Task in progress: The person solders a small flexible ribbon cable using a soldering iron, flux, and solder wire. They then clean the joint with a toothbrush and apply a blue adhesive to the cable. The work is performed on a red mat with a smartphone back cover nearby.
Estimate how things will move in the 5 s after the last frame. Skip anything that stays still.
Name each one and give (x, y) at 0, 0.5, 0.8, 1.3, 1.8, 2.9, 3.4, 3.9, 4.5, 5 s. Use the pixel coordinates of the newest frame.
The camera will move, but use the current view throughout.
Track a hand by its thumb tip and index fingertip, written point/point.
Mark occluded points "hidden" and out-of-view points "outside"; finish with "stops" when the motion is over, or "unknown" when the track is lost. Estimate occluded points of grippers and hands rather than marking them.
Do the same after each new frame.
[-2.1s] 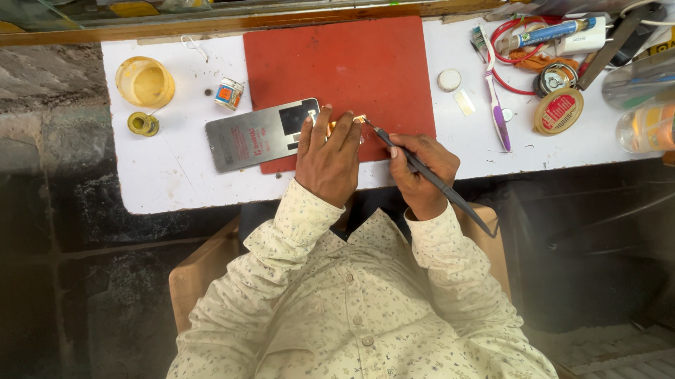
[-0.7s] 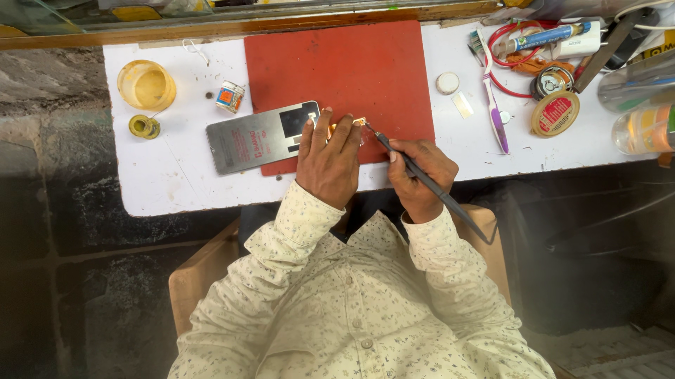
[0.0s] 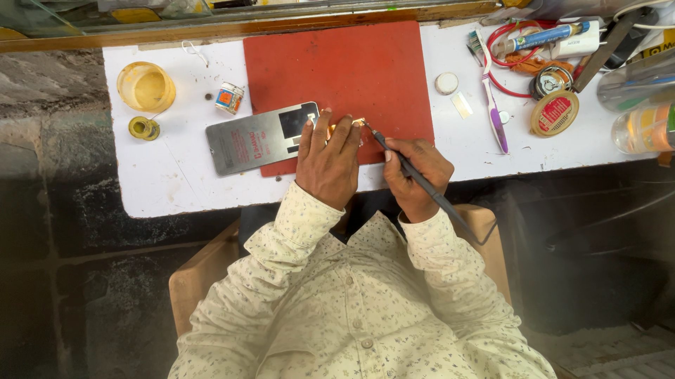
black soldering iron: (416, 175) (413, 175) (416, 177) (414, 176) (415, 177) (418, 198) (404, 196) (402, 196) stops
left hand: (350, 148)/(355, 126) (351, 148)/(355, 124) (351, 147)/(355, 124) (350, 148)/(357, 125) (350, 149)/(357, 124) (349, 162)/(348, 149) (347, 165)/(350, 145) stops
right hand: (388, 147)/(391, 138) (388, 147)/(391, 138) (391, 151)/(393, 143) (390, 149)/(393, 140) (389, 149)/(391, 141) (396, 174)/(399, 165) (381, 172)/(385, 161) (379, 171)/(383, 162) stops

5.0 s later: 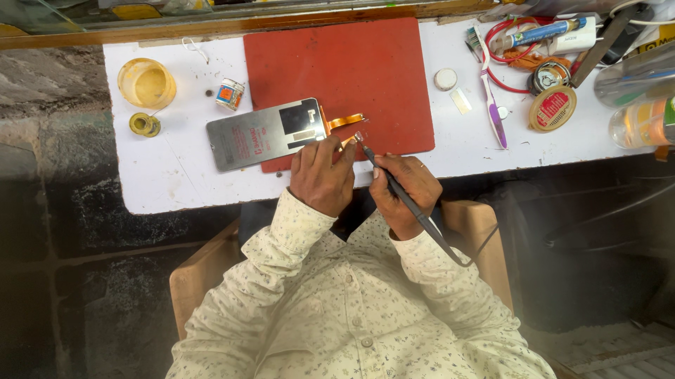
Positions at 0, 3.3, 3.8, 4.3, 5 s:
purple and white toothbrush: (488, 91) (488, 91) (488, 91) (488, 91) (485, 68)
left hand: (347, 163)/(351, 141) (303, 152)/(293, 139) (308, 147)/(303, 132) (333, 151)/(327, 134) (349, 124)/(348, 113)

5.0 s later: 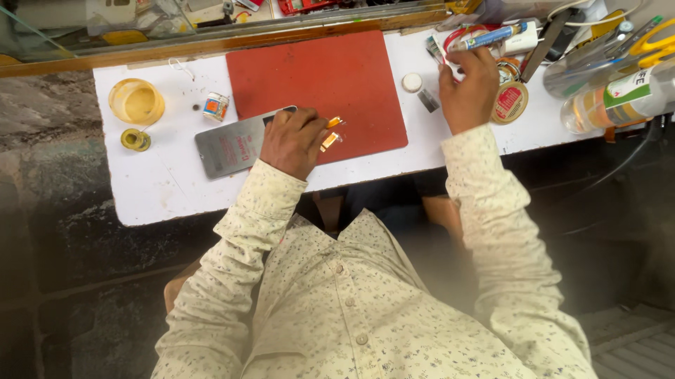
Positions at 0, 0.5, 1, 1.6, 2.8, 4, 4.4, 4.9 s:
purple and white toothbrush: (446, 72) (482, 36) hidden hidden hidden (396, 141) (366, 153) (366, 154)
small orange ribbon cable piece: (330, 141) (330, 141) (330, 141) (323, 143) (341, 143) (253, 54) stops
left hand: (329, 131)/(327, 121) (319, 136)/(327, 130) (306, 139)/(314, 129) (315, 172)/(311, 152) (338, 160)/(333, 144) (318, 144)/(321, 123) (327, 150)/(329, 129) (328, 150)/(331, 129)
right hand: (439, 58)/(445, 47) (468, 17)/outside unknown

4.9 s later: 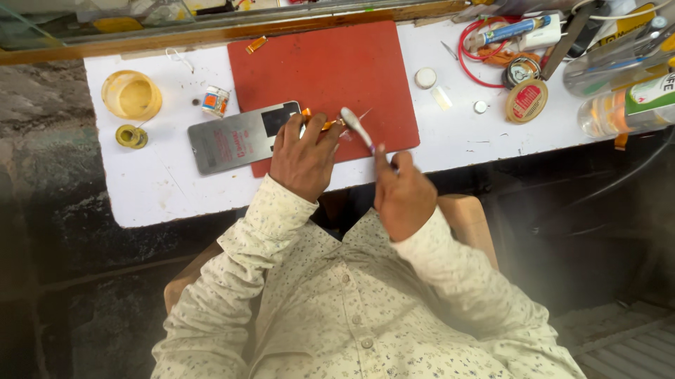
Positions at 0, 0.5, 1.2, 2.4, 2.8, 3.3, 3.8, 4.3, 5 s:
purple and white toothbrush: (374, 152) (372, 161) (373, 150) (384, 152) (444, 136) (438, 150) (428, 162) (401, 152) (396, 152)
small orange ribbon cable piece: (256, 44) (256, 44) (256, 44) (256, 44) (256, 44) (255, 42) (368, 126) stops
left hand: (333, 146)/(337, 124) (332, 143)/(337, 123) (333, 144)/(337, 123) (330, 145)/(336, 123) (279, 75)/(268, 53) (249, 34)/(246, 34) (364, 130)/(362, 127) (354, 147)/(364, 130) (353, 158)/(366, 129)
right hand: (389, 175)/(384, 148) (378, 185)/(372, 156) (379, 182)/(373, 154) (396, 174)/(388, 150) (444, 160)/(447, 138) (438, 173)/(443, 149) (431, 186)/(434, 162) (406, 184)/(399, 159) (411, 179)/(402, 156)

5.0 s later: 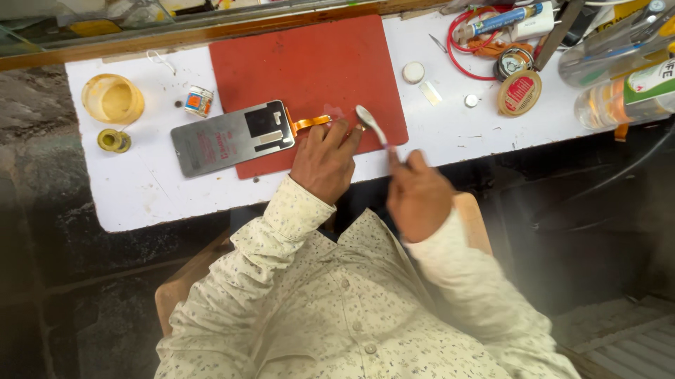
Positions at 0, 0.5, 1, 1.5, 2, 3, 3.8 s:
purple and white toothbrush: (388, 149) (398, 161) (382, 158) (384, 166) (391, 162) (389, 152) (381, 144)
left hand: (345, 156)/(358, 126) (343, 156)/(357, 128) (341, 160)/(356, 133) (343, 161)/(357, 133) (349, 160)/(356, 132) (369, 165)/(367, 136) (364, 168)/(366, 136)
right hand: (404, 177)/(393, 154) (405, 186)/(392, 158) (408, 186)/(397, 156) (410, 190)/(398, 161) (400, 206)/(391, 169) (400, 182)/(389, 156) (398, 182)/(390, 158)

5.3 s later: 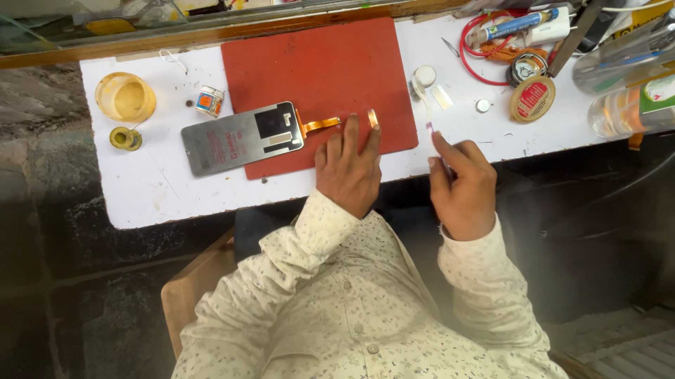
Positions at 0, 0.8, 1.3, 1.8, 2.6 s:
purple and white toothbrush: (429, 126) (393, 168) (345, 159) (402, 107) (421, 51)
small orange ribbon cable piece: (372, 119) (354, 88) stops
left hand: (374, 162)/(373, 126) (311, 133)/(327, 120) (312, 137)/(321, 117) (309, 136)/(323, 117) (305, 134)/(318, 118)
right hand: (435, 164)/(434, 138) (401, 204)/(399, 173) (353, 200)/(349, 164) (404, 150)/(398, 118) (425, 84)/(428, 67)

